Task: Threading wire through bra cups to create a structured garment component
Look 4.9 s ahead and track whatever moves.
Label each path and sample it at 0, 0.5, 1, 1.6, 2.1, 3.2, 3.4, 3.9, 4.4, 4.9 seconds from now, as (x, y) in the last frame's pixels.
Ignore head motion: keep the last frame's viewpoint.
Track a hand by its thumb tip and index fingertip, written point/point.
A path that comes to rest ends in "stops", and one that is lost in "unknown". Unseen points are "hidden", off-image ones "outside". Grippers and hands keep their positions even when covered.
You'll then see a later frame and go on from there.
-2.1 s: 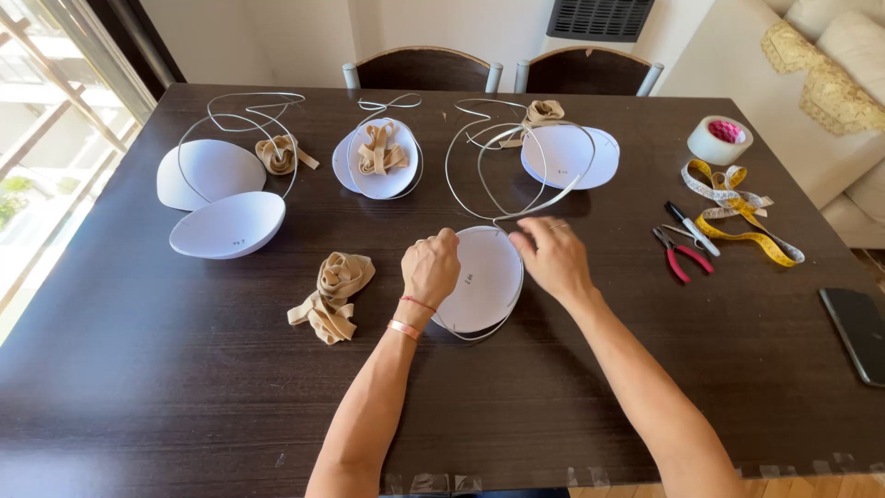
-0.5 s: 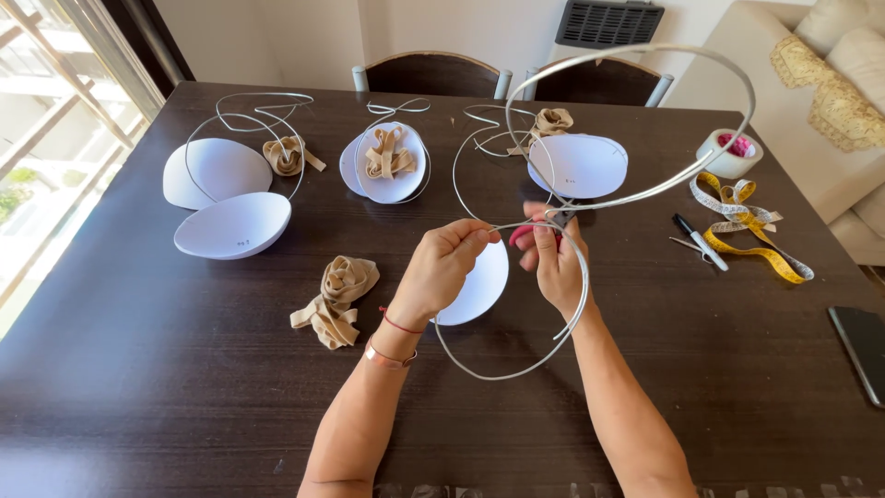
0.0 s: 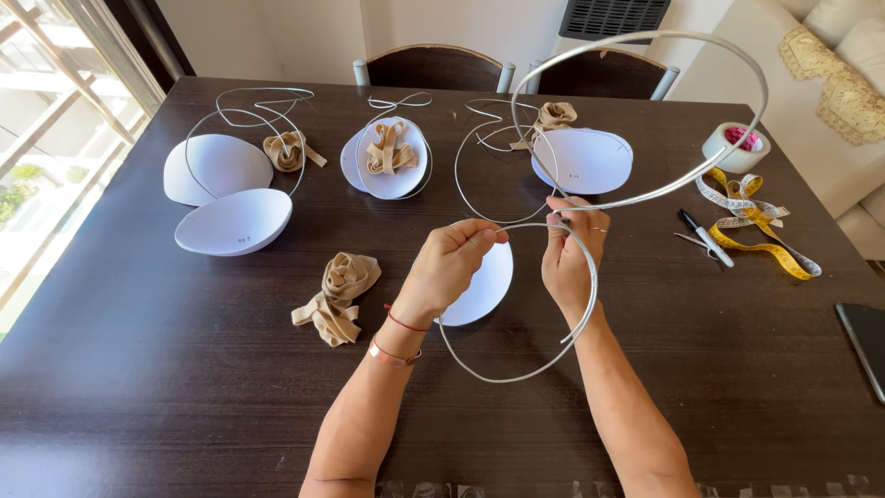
double-loop silver wire frame: (563, 216) (570, 226) (583, 235) (610, 235) (592, 224) (600, 242) (580, 228) (536, 190) (536, 212) (542, 207)
red-handled pliers: (564, 224) (571, 236) (581, 242) (601, 244) (589, 234) (591, 246) (574, 238) (554, 287) (568, 305) (568, 305)
left hand: (488, 236)/(506, 239) (495, 239)/(511, 243) (510, 245)/(528, 246) (540, 255)/(564, 237) (529, 246)/(549, 234) (540, 250)/(563, 236) (522, 240)/(543, 227) (493, 222)/(512, 214) (482, 227)/(501, 218) (484, 228)/(505, 221)
right hand: (554, 213)/(550, 201) (556, 219)/(566, 227) (549, 221)/(579, 242) (598, 208)/(596, 240) (575, 205)/(584, 230) (576, 208)/(586, 247) (533, 229)/(563, 240) (544, 282)/(550, 268) (543, 234)/(552, 217) (558, 213)/(557, 215)

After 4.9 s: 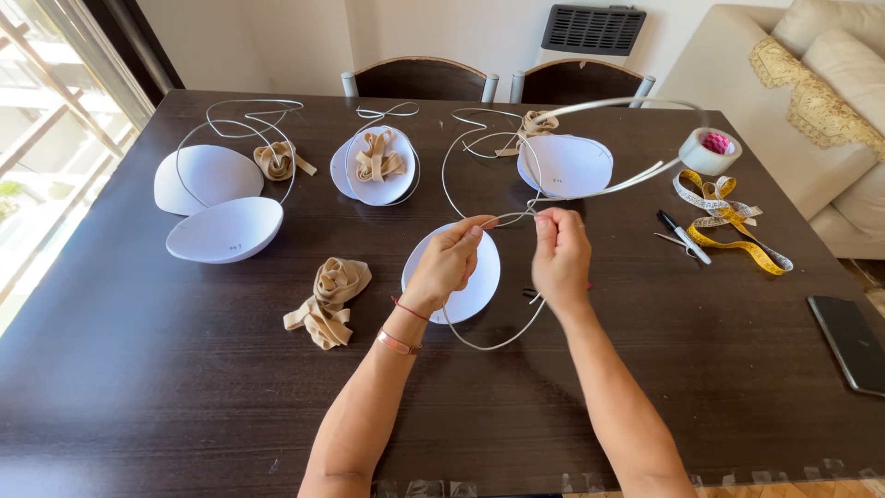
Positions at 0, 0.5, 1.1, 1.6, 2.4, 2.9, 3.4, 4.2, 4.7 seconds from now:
double-loop silver wire frame: (530, 209) (510, 224) (496, 231) (498, 293) (509, 367) (509, 362) (511, 347) (511, 353) (505, 344)
small strip of clear tape: (567, 483) (567, 483) (567, 483) (567, 483) (567, 483) outside (585, 459) (526, 396) (537, 370)
left hand: (474, 230)/(494, 223) (498, 253)/(503, 232) (496, 238)/(490, 249) (500, 301)/(492, 306) (512, 372)/(507, 382) (511, 368)/(499, 381) (509, 354)/(501, 368) (511, 362)/(505, 376) (504, 355)/(498, 369)
right hand: (545, 214)/(544, 216) (523, 228)/(517, 232) (511, 237)/(505, 246) (552, 348)/(553, 325) outside/(563, 492) outside (585, 437)/(591, 445) (523, 377)/(516, 353) (550, 339)/(533, 321)

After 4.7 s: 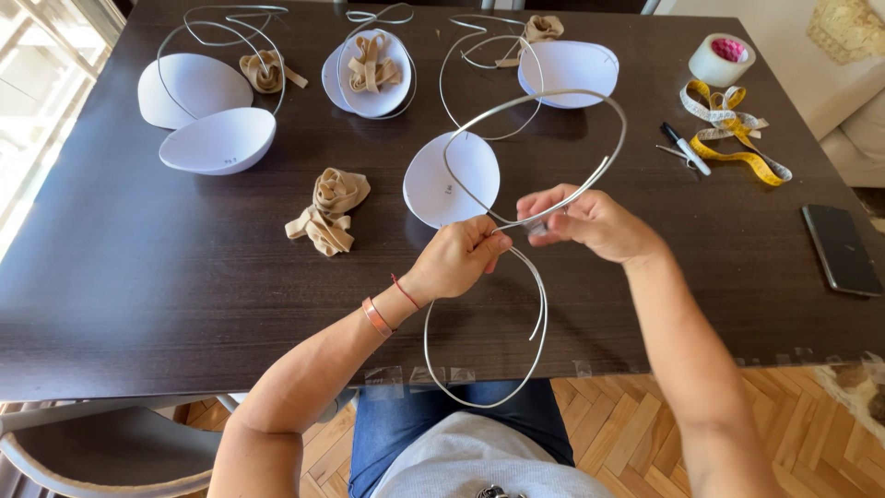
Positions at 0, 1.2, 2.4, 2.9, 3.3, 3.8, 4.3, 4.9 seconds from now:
double-loop silver wire frame: (503, 232) (486, 222) (489, 218) (493, 221) (494, 218) (493, 223) (532, 205) (542, 201)
small strip of clear tape: (534, 227) (492, 234) (493, 231) (499, 232) (496, 226) (496, 234) hidden hidden
left hand: (502, 243)/(496, 257) (487, 231)/(481, 247) (487, 224)/(483, 239) (490, 227)/(487, 236) (492, 226)/(487, 236) (488, 229)/(483, 237) (468, 223)/(479, 206) (454, 199)/(459, 188)
right hand: (547, 222)/(531, 210) (498, 242)/(502, 209) (492, 236)/(505, 224) (501, 224)/(500, 236) (507, 222)/(502, 228) (482, 253)/(489, 240) (539, 212)/(527, 223) (529, 209)/(529, 207)

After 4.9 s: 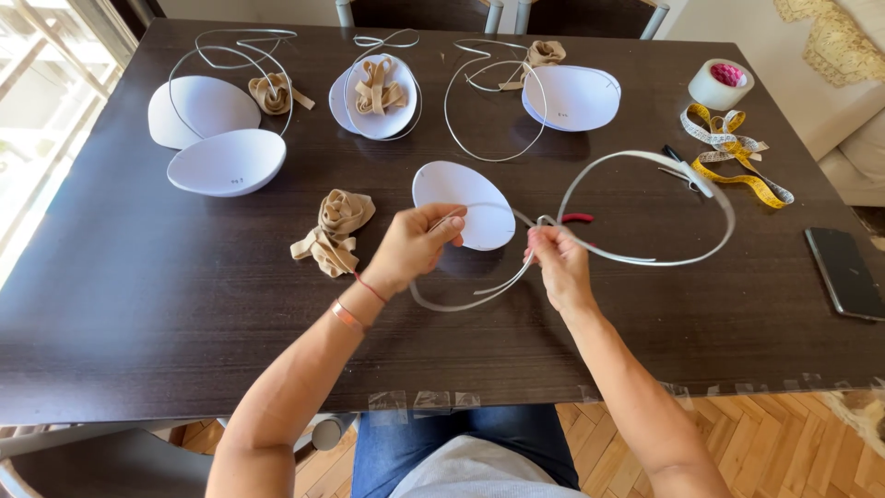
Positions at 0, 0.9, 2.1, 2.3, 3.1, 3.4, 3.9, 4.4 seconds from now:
white foam bra cup: (463, 205) (463, 205) (465, 167) (464, 165) (466, 162) (469, 160) (517, 200) (476, 228)
double-loop silver wire frame: (545, 224) (549, 195) (533, 189) (530, 181) (530, 176) (533, 179) (514, 206) (538, 195)
left hand: (458, 222)/(462, 210) (434, 190)/(454, 172) (416, 160)/(414, 151) (413, 164)/(415, 155) (389, 157)/(425, 148) (423, 176)/(430, 153) (496, 219)/(473, 172) (461, 193)/(470, 178)
right hand: (532, 231)/(531, 228) (564, 223)/(593, 192) (525, 191)/(521, 188) (521, 185)/(519, 180) (523, 177)/(522, 174) (527, 180)/(529, 184) (502, 207)/(508, 212) (528, 202)/(530, 202)

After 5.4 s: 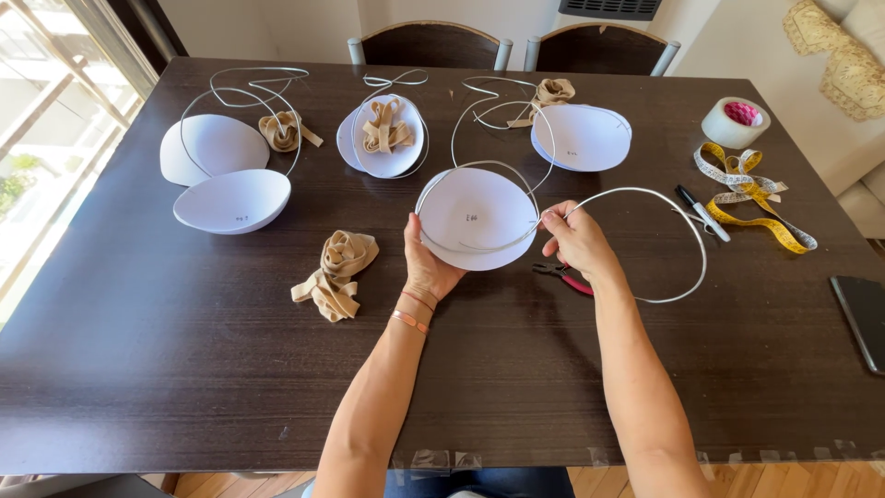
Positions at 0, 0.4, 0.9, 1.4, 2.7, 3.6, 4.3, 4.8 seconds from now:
right hand: (545, 213)/(544, 218) (541, 226)/(543, 225) stops

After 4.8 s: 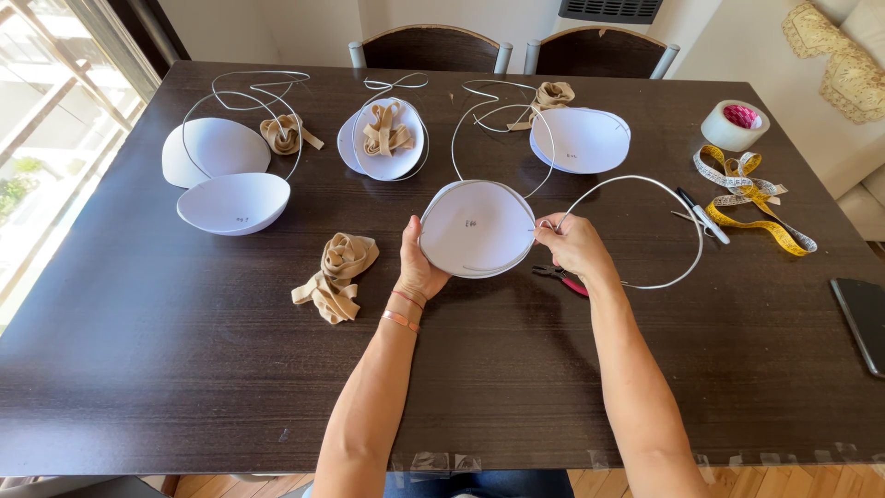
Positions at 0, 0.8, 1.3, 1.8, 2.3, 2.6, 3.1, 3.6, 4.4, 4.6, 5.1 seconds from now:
white foam bra cup: (477, 228) (500, 234) (515, 239) (511, 234) (479, 200) (493, 206) (513, 202) (504, 209) (502, 233) (504, 230) (482, 235)
double-loop silver wire frame: (546, 224) (583, 251) (603, 257) (599, 255) (550, 189) (565, 193) (581, 199) (568, 187) (581, 234) (582, 231) (553, 212)
left hand: (408, 209)/(451, 205) (461, 207)/(468, 201) (476, 206)/(480, 203) (475, 201)/(481, 196) (422, 187)/(429, 178) (436, 201)/(449, 183) (489, 214)/(486, 184) (480, 204)/(470, 192) (490, 211)/(483, 199) (489, 207)/(477, 200) (465, 198)/(456, 208)
right hand: (538, 233)/(535, 229) (494, 193)/(517, 154) (499, 186)/(511, 177) (497, 182)/(510, 168) (554, 189)/(566, 197) (540, 197)/(550, 190) (557, 190)/(565, 185) (557, 186)/(608, 172) (511, 203)/(515, 194) (507, 195)/(513, 192) (506, 218)/(514, 209)

